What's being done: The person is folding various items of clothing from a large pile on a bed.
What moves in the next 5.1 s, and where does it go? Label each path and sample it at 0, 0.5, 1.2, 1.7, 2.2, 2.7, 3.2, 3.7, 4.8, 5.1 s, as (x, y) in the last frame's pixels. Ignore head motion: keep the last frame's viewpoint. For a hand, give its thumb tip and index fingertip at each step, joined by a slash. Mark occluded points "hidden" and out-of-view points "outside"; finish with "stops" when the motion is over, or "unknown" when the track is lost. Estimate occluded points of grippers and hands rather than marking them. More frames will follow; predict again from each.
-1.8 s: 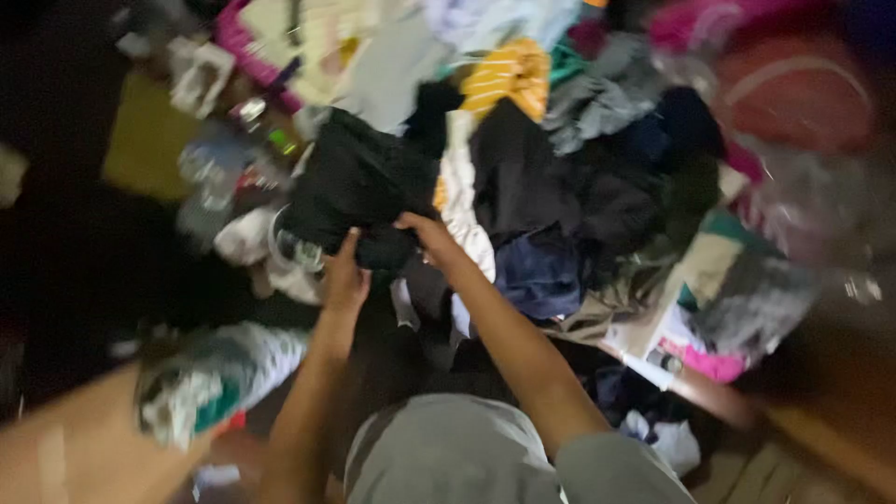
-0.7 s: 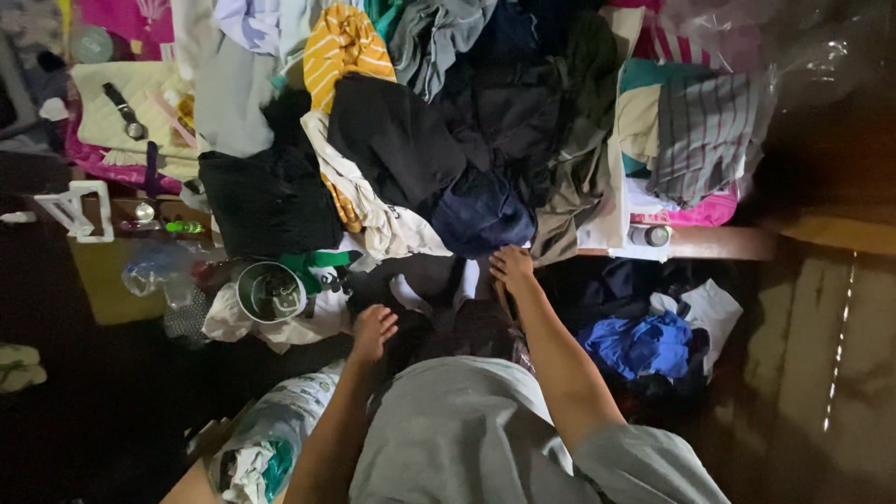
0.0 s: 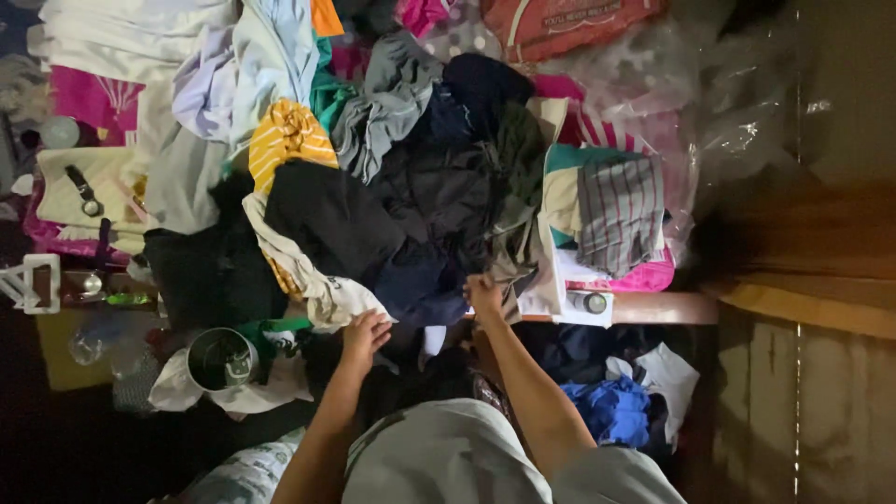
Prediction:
black garment: (441, 196) (441, 196) (387, 252) (358, 235) (385, 235) (424, 230) (425, 237) (423, 239) (384, 241) (343, 222)
left hand: (373, 312)/(376, 308) (356, 312)/(367, 305) (340, 271)/(352, 268) (263, 234)/(273, 234) (324, 253)/(308, 220) (385, 224)/(390, 235) (429, 277)/(403, 235) (412, 255)/(410, 251) (253, 210)/(269, 183) (203, 193)/(218, 196)
right hand: (470, 277)/(470, 279) (439, 203)/(434, 195) (426, 265)/(438, 225) (460, 231)/(465, 228) (463, 199)/(451, 199) (445, 245)/(454, 213) (472, 235)/(456, 248) (434, 265)/(436, 263) (413, 234)/(401, 214) (445, 211)/(436, 193)

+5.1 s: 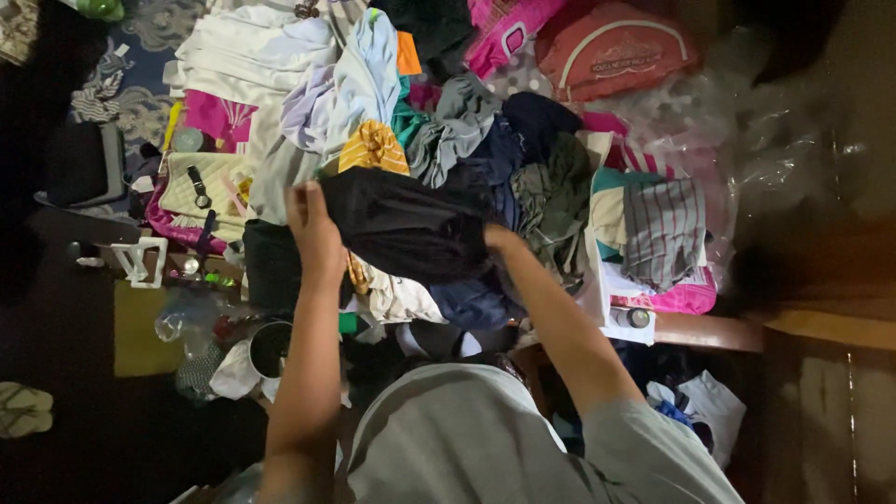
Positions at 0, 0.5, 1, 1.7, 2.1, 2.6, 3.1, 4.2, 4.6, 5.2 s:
black garment: (409, 227) (456, 249) (449, 245) (454, 221) (448, 215) (460, 231) (468, 260) (469, 235) (474, 246) (475, 259)
left hand: (311, 183)/(319, 189) (358, 258)/(362, 263) (440, 203)/(434, 206) (356, 197)/(356, 172) (340, 182)/(341, 181) (341, 203)/(342, 201) (335, 248)/(319, 235) (365, 215)/(353, 205) (461, 238)/(469, 220) (461, 264)/(462, 219)
right hand: (494, 228)/(486, 213) (550, 179)/(564, 165) (477, 258)/(480, 230) (577, 183)/(566, 150) (573, 199)/(569, 181) (598, 207)/(592, 204) (625, 244)/(626, 215) (591, 200)/(593, 194) (512, 216)/(501, 215) (508, 243)/(500, 232)

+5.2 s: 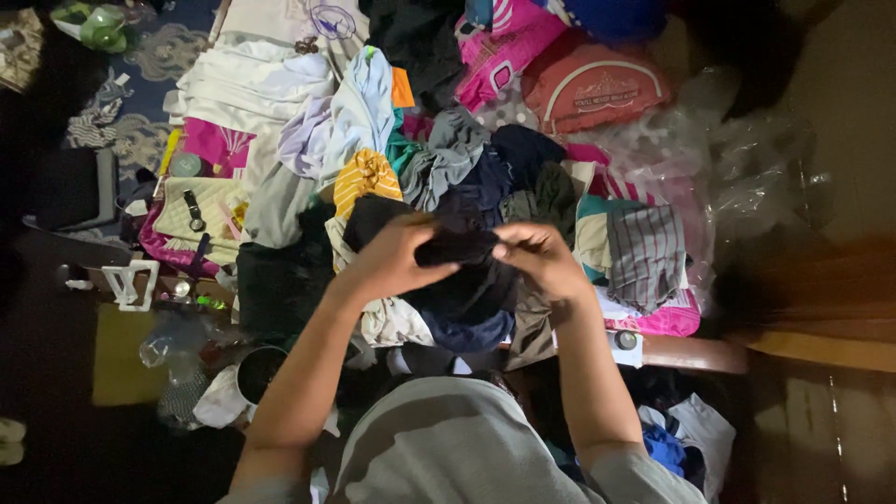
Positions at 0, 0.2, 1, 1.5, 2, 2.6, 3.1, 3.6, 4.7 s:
black garment: (465, 269) (463, 263) (449, 269) (388, 225) (381, 225) (449, 251) (459, 257) (422, 256) (393, 246)
left hand: (452, 273)/(453, 231) (423, 251)/(421, 209) (428, 247)/(423, 229) (390, 287)/(388, 265) (385, 294)/(384, 268) (388, 295)/(388, 267) (402, 277)/(403, 246) (448, 251)/(453, 212) (347, 257)/(354, 237)
right hand: (496, 254)/(489, 244) (522, 225)/(515, 213) (493, 198)/(487, 192) (494, 262)/(483, 236) (507, 265)/(496, 248) (580, 218)/(584, 219) (608, 196)/(609, 193) (501, 226)/(472, 221) (431, 238)/(418, 247)

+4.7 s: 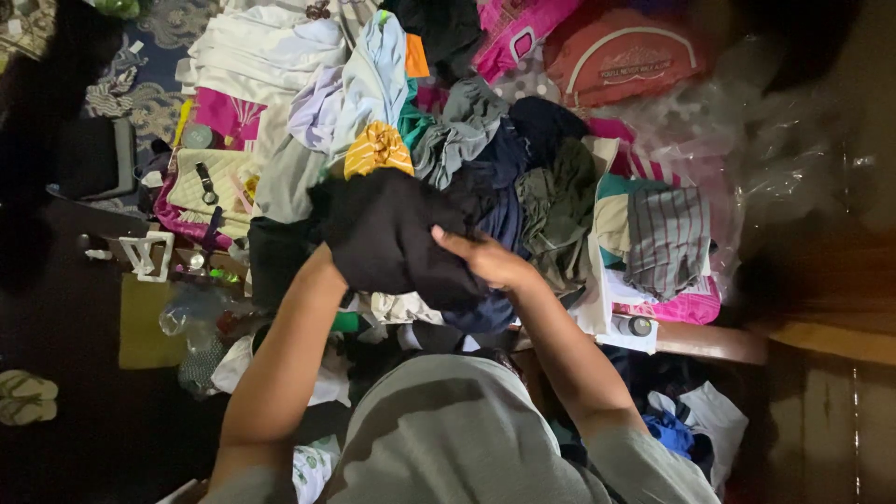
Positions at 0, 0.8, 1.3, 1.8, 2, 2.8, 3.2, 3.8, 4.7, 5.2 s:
black garment: (399, 241) (384, 252) (442, 204) (423, 230) (422, 222) (428, 260) (477, 259) (453, 285) (394, 325) (387, 331)
left hand: (352, 252)/(360, 230) (320, 205)/(351, 209) (379, 232)/(405, 230) (395, 212)/(403, 210) (399, 199)/(411, 198) (306, 240)/(314, 234) (468, 274)/(455, 239) (414, 290)/(400, 263) (376, 309)/(375, 298) (348, 331)/(330, 312)
right hand: (437, 234)/(425, 241) (439, 246)/(419, 258) (424, 282)/(417, 240) (414, 314)/(414, 269) (423, 331)/(422, 314) (514, 249)/(498, 230) (479, 252)/(478, 231) (532, 242)/(482, 250) (411, 299)/(395, 283) (400, 322)/(397, 315)

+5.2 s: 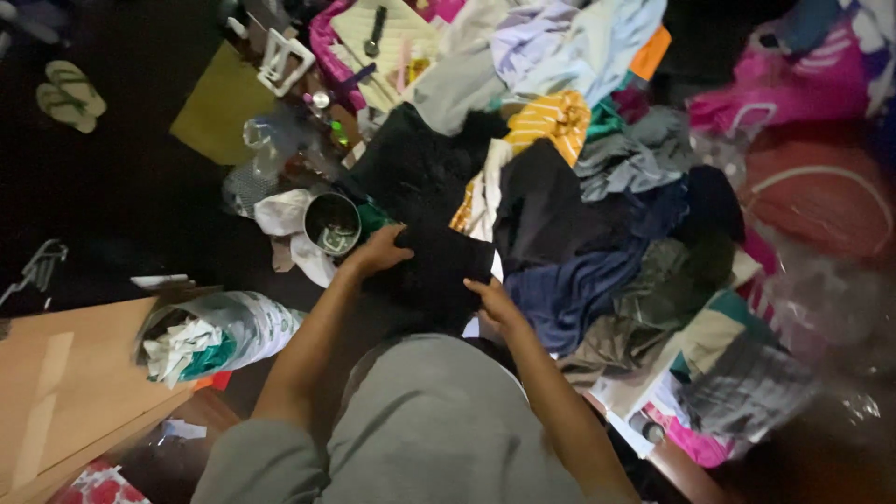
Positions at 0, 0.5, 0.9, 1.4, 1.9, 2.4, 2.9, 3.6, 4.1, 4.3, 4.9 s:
black garment: (437, 273) (397, 163) (389, 166) stops
navy blue pants: (581, 287) (581, 287) (581, 287) (581, 287) (581, 287) (592, 264) (565, 295) (562, 238) (579, 248) (599, 247) (599, 252)
left hand: (411, 253)/(405, 225) (374, 157)/(353, 128) (403, 199)/(380, 165) (437, 293)/(441, 267) (477, 308)/(475, 299) (542, 289)/(555, 271) (492, 329)/(510, 335) (520, 267)/(525, 255) (556, 267)/(545, 264) (599, 326)/(591, 274) (633, 296)/(641, 271)
right hand: (465, 280)/(463, 271) (429, 207)/(437, 199) (462, 256)/(456, 256) (528, 330)/(520, 325) (521, 328)/(525, 328) (534, 328)/(532, 327) (633, 288)/(614, 274) (555, 316)/(574, 303) (621, 287)/(622, 271) (604, 276)/(607, 263) (569, 284)/(578, 272)

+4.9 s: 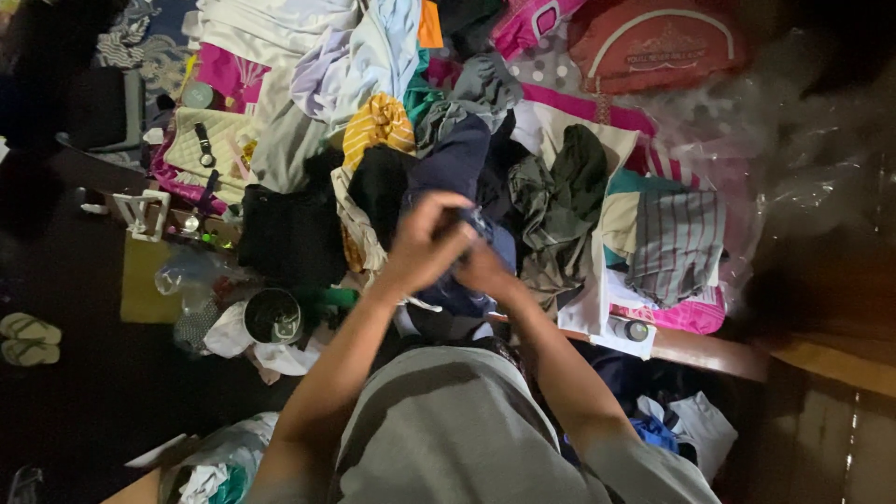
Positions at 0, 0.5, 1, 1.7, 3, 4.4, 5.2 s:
navy blue pants: (459, 210) (478, 222) (438, 197) (411, 213) (477, 246) (550, 200) (519, 257)
left hand: (470, 231)/(468, 207) (495, 273)/(496, 258) (237, 178)/(233, 167) (351, 189)/(301, 161) (470, 225)/(464, 209) (527, 255)/(526, 181) (562, 349)/(586, 336)
right hand: (464, 250)/(463, 236) (464, 248)/(463, 220) (655, 146)/(664, 142) (461, 199)/(464, 170) (488, 220)/(492, 210) (503, 277)/(498, 253) (487, 274)/(481, 251)

